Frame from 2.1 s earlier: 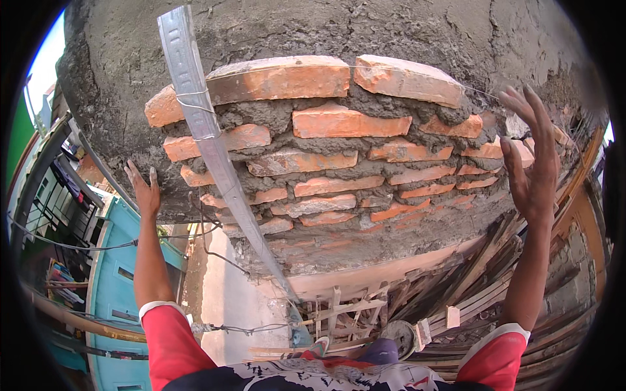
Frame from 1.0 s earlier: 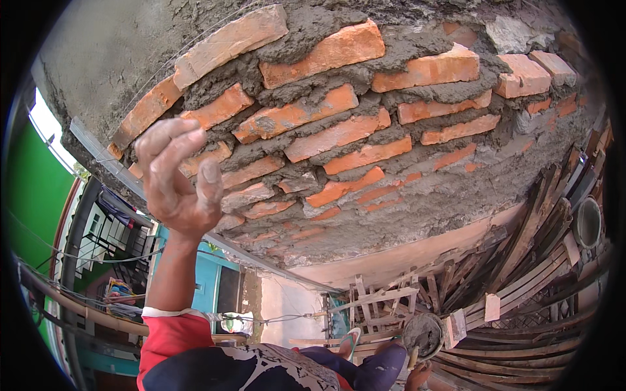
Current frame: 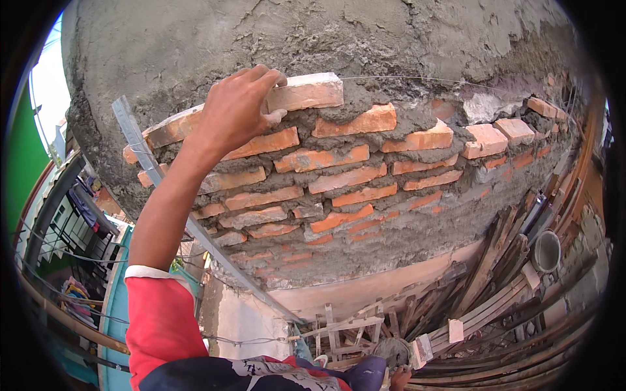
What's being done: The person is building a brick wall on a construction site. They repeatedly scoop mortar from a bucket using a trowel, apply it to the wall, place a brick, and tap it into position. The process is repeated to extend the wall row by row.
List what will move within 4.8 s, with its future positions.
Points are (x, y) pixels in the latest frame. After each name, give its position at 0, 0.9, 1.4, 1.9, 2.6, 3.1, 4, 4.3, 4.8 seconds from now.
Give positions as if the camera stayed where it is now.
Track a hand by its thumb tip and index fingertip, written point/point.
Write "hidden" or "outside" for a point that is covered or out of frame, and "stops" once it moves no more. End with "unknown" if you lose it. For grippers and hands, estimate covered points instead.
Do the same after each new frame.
steel trowel with pale wooden handle: (387, 370) (387, 370) (383, 368) (381, 361) (393, 373) (428, 351) (497, 117) (493, 176) (497, 163)
left hand: (279, 111)/(278, 82) (351, 330)/(355, 325) (372, 343)/(376, 332) (378, 337)/(384, 333) (388, 321)/(395, 310) (375, 250)/(389, 237) (371, 252)/(383, 242) (380, 250)/(392, 241) (381, 250)/(392, 240)
right hand: (397, 365)/(405, 367) (388, 383)/(392, 386) (370, 377)/(373, 381) (369, 361)/(365, 366) (380, 386)/(379, 387) (432, 376)/(433, 377) (524, 148)/(526, 130) (493, 198)/(480, 206) (512, 201)/(518, 198)

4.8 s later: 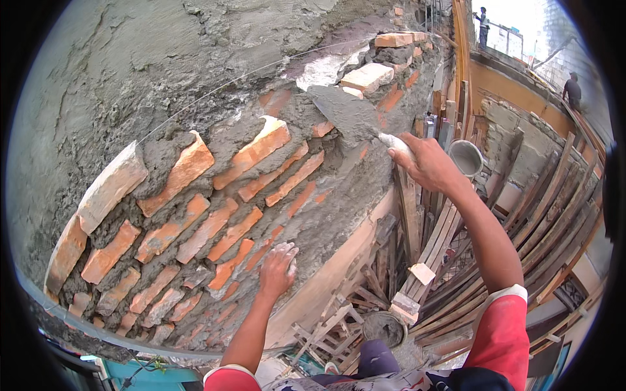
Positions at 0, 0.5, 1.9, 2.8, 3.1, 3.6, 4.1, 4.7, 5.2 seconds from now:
steel trowel with pale wooden handle: (359, 123) (335, 91) (396, 343) (389, 346) (404, 324) (380, 64) (400, 76) (378, 82) (353, 173)
left hand: (293, 264)/(297, 250) (290, 264)/(294, 251) (291, 278)/(299, 266) (274, 282)/(281, 269) (282, 280)/(284, 264) (288, 276)/(289, 259) stops
right hand: (394, 152)/(400, 144) (368, 83)/(390, 82) (392, 356)/(397, 360) (388, 362)/(388, 366) (420, 336)/(423, 341) (417, 86)/(418, 67) (422, 101)/(431, 94) (403, 109)/(414, 100) (369, 198)/(353, 209)

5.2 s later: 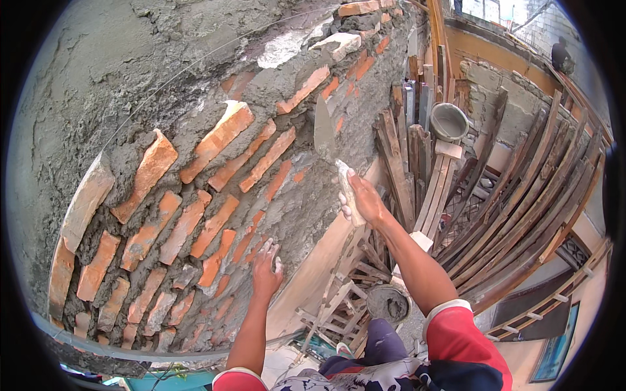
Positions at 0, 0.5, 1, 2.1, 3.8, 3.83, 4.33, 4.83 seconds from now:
steel trowel with pale wooden handle: (330, 147) (393, 313) (397, 320) (397, 320) hidden hidden hidden (396, 316)
dark brown brick with whitish face: (408, 274) (408, 274) (408, 274) (379, 202) (275, 66) (275, 66) (275, 66) (267, 65)
left hand: (278, 262)/(277, 246) (283, 279)/(284, 263) (309, 354)/(305, 348) (397, 209)/(378, 205) (278, 78)/(280, 54) (278, 78)/(281, 53) (279, 73)/(282, 53) (268, 67)/(270, 52)
right hand: (350, 171)/(335, 185) (392, 325)/(401, 326) (413, 296)/(423, 291) (391, 242)/(397, 222) (406, 294)/(413, 277) (406, 294)/(414, 277) (404, 294)/(410, 278) (402, 324)/(414, 318)

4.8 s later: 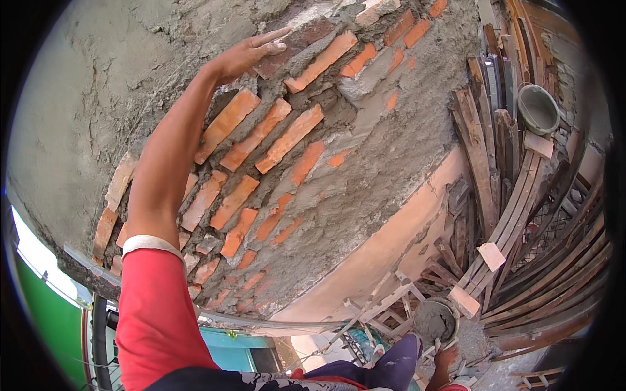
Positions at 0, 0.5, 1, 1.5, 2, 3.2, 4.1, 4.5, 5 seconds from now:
steel trowel with pale wooden handle: (438, 335) (438, 334) (445, 337) (442, 334) (439, 332) (332, 87) (302, 76) (429, 180) (454, 154)
dark brown brick with whitish face: (293, 43) (294, 39) (285, 37) (292, 44) (295, 45) (293, 45) (284, 43) (304, 29) (286, 124)
left hand: (282, 45)/(290, 30) (282, 43)/(285, 27) (278, 36)/(282, 22) (283, 51)/(289, 34) (288, 51)/(292, 32) (260, 59)/(273, 49) (250, 43)/(248, 35) (300, 57)/(287, 34) (298, 168)/(274, 114)
right hand: (441, 346)/(457, 343) (430, 353)/(441, 352) (440, 359)/(450, 360) (437, 356)/(445, 359) (433, 358)/(440, 360) (313, 150)/(326, 145) (280, 158)/(307, 138) (410, 246)/(416, 233) (436, 221)/(436, 211)

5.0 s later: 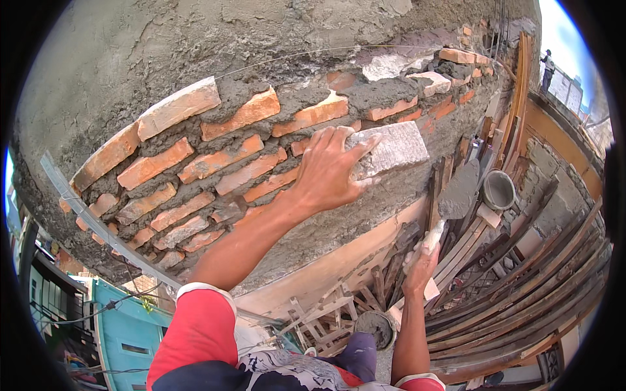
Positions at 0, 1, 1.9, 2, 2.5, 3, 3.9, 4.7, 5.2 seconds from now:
steel trowel with pale wooden handle: (451, 204) (301, 182) (375, 117) (378, 118) (315, 167) (369, 285) (391, 350) hidden hidden
dark brown brick with whitish face: (385, 150) (256, 338) (257, 355) (258, 354) (260, 347) (262, 339) (378, 322) (349, 322) (354, 321)
left hand: (370, 179)/(374, 136) (255, 346)/(248, 340) (250, 360)/(241, 358) (249, 360)/(241, 358) (247, 354)/(240, 353) (254, 341)/(256, 342) (376, 313)/(378, 327) (345, 323)/(337, 324) (348, 325)/(340, 322)
right hand: (425, 241)/(423, 236) (280, 215)/(275, 211) (370, 165)/(384, 144) (369, 166)/(379, 152) (304, 195)/(290, 201) (354, 314)/(359, 310) (379, 364)/(391, 357) (361, 361)/(365, 362) (367, 365)/(377, 364)

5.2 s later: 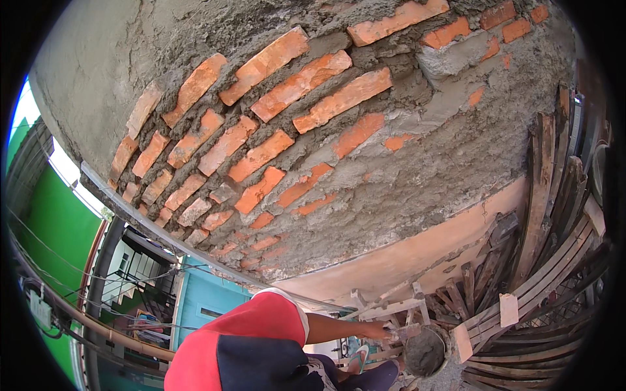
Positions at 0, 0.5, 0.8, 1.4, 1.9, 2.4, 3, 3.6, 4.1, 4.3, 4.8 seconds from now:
steel trowel with pale wooden handle: hidden hidden hidden (428, 367) (457, 363) (437, 365) (415, 370) (416, 370) (409, 383) outside (485, 307)
dark brown brick with whitish face: (404, 334) (414, 337) (417, 333) (410, 358) (410, 350) (423, 339) (475, 330) (474, 327) (474, 333) (474, 335) hidden
pale pink broken brick: (509, 310) (509, 310) (509, 310) (509, 310) (509, 310) (509, 310) (509, 310) (509, 310) (511, 308) (503, 309) (456, 304)
left hand: (394, 338)/(392, 330) (407, 341)/(406, 335) (417, 331)/(411, 332) (410, 348)/(408, 357) (401, 345)/(403, 338) (414, 335)/(415, 328) (473, 324)/(472, 312) (475, 314)/(473, 300) (518, 308)/(494, 302) (507, 309)/(495, 295) (436, 319)/(448, 294)
right hand: (406, 385)/(418, 386) (404, 379)/(412, 382) (404, 386)/(419, 384) (434, 369)/(431, 365) (421, 372)/(428, 374) (402, 380)/(411, 383) (389, 386)/(395, 389) (392, 386)/(401, 388) outside outside (442, 347)/(464, 340)

